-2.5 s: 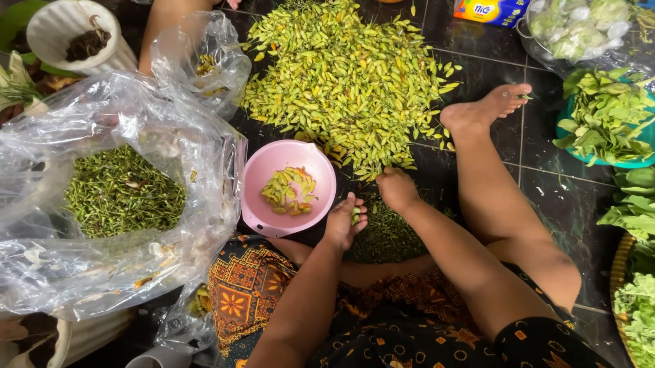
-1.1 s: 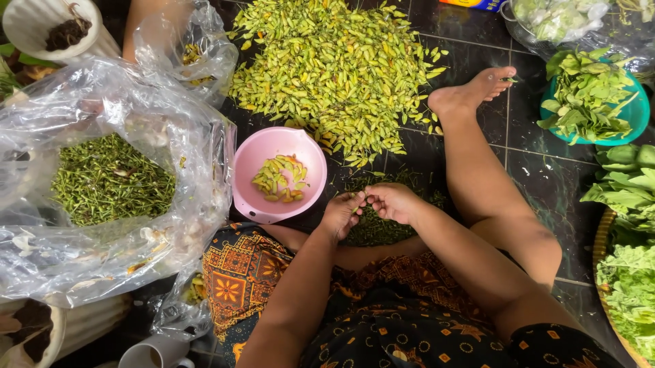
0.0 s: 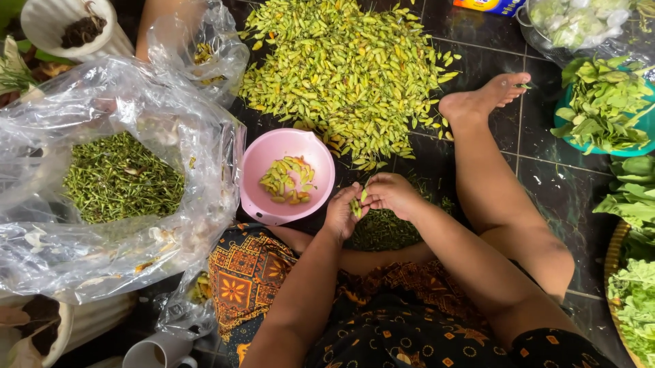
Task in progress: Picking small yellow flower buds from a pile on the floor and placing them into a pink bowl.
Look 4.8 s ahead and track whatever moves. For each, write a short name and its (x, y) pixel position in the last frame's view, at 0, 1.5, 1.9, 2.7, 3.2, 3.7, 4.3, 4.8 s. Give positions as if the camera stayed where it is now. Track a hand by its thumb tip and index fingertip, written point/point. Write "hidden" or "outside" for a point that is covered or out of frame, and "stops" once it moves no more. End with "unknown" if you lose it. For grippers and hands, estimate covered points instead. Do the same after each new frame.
yellow-green bud: hidden hidden hidden (377, 184) (360, 205) hidden hidden hidden
left hand: (358, 182)/(356, 190) (351, 186)/(361, 193) (305, 159)/(301, 160) (370, 198)/(362, 195) (347, 183)/(358, 194) (347, 184)/(357, 197) (342, 189)/(346, 196) (354, 185)/(353, 197)
right hand: (365, 189)/(368, 189) (368, 193)/(363, 191) (391, 180)/(388, 176) (381, 186)/(383, 182) (362, 197)/(362, 197) (368, 193)/(369, 191) (362, 187)/(366, 182) (358, 200)/(360, 205)

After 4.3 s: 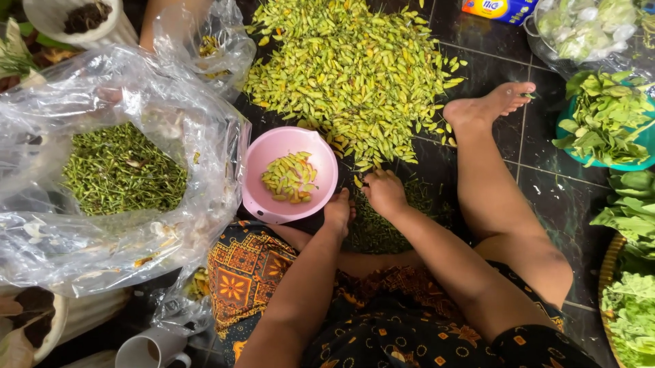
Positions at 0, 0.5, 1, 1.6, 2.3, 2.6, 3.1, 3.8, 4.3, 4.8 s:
left hand: (343, 189)/(347, 197) (356, 186)/(354, 198) (356, 194)/(357, 194) (364, 193)/(364, 197) (361, 190)/(364, 192) (362, 186)/(360, 193) (361, 196)/(360, 192) (357, 188)/(355, 196) (342, 184)/(349, 194) (348, 180)/(356, 199)
right hand: (363, 188)/(368, 184) (360, 202)/(361, 206) (373, 181)/(383, 180) (370, 199)/(367, 200) (381, 176)/(388, 173) (369, 197)/(368, 199) (387, 171)/(388, 166) (368, 194)/(370, 197) (361, 172)/(362, 178) (367, 194)/(365, 197)

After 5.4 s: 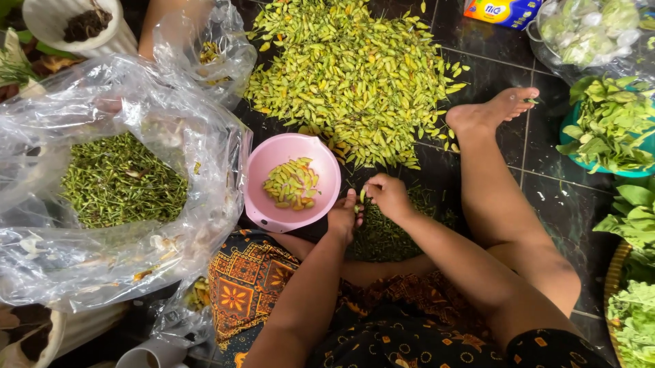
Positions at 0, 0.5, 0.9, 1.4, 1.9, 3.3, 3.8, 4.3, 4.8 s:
handful of yellow-green buds: (358, 209) (374, 215) (366, 210) (362, 213) (361, 213) hidden hidden hidden hidden
left hand: (351, 188)/(358, 200) (377, 199)/(377, 208) (368, 193)/(374, 195) (361, 189)/(365, 200) (357, 187)/(368, 198) (350, 178)/(329, 163) (362, 201)/(373, 213) (359, 196)/(368, 207) (366, 196)/(373, 212)
right hand: (366, 187)/(366, 184) (374, 190)/(379, 197) (370, 170)/(367, 165) (372, 191)/(372, 193) (371, 173)/(372, 171) (385, 173)/(386, 174) (378, 217)/(376, 219) (387, 188)/(389, 190) (375, 216)/(371, 221)

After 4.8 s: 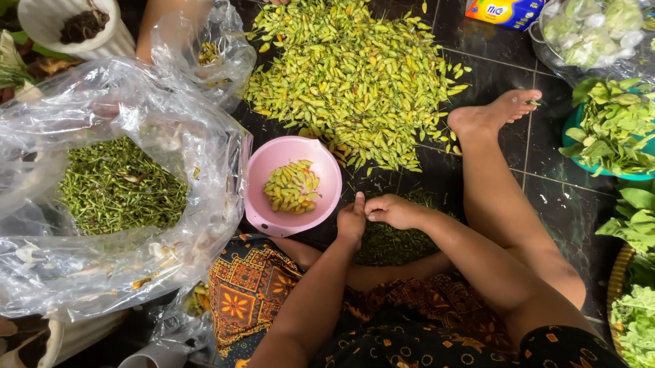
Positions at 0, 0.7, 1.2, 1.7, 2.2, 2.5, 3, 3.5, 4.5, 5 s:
left hand: (362, 194)/(369, 210) (355, 195)/(360, 208) (358, 192)/(366, 206) (358, 192)/(362, 202) (360, 194)/(366, 212) (351, 192)/(360, 209) (347, 191)/(358, 202) (354, 196)/(360, 207) (334, 184)/(325, 174) (375, 206)/(370, 208)
right hand: (371, 214)/(367, 219) (373, 180)/(376, 177) (378, 196)/(374, 195) (378, 190)/(379, 188) (370, 218)/(371, 222) (375, 204)/(375, 209) (383, 176)/(386, 178) (369, 156)/(375, 149) (391, 180)/(387, 175) (381, 217)/(379, 214)

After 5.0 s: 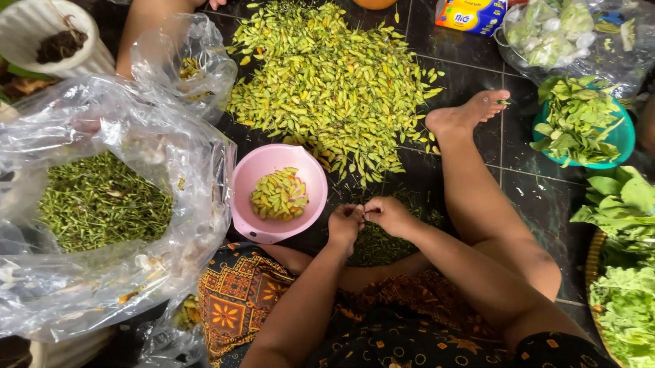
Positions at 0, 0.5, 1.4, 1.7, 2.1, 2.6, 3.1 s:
handful of yellow-green buds: hidden (358, 213) (354, 212) (350, 219) (352, 217) (354, 215) (345, 206)
right hand: (367, 216)/(365, 214) (365, 185)/(371, 189) (371, 210)/(366, 210) (373, 194)/(375, 194) (362, 211)/(365, 223) (385, 187)/(387, 187) (362, 203)/(368, 215)

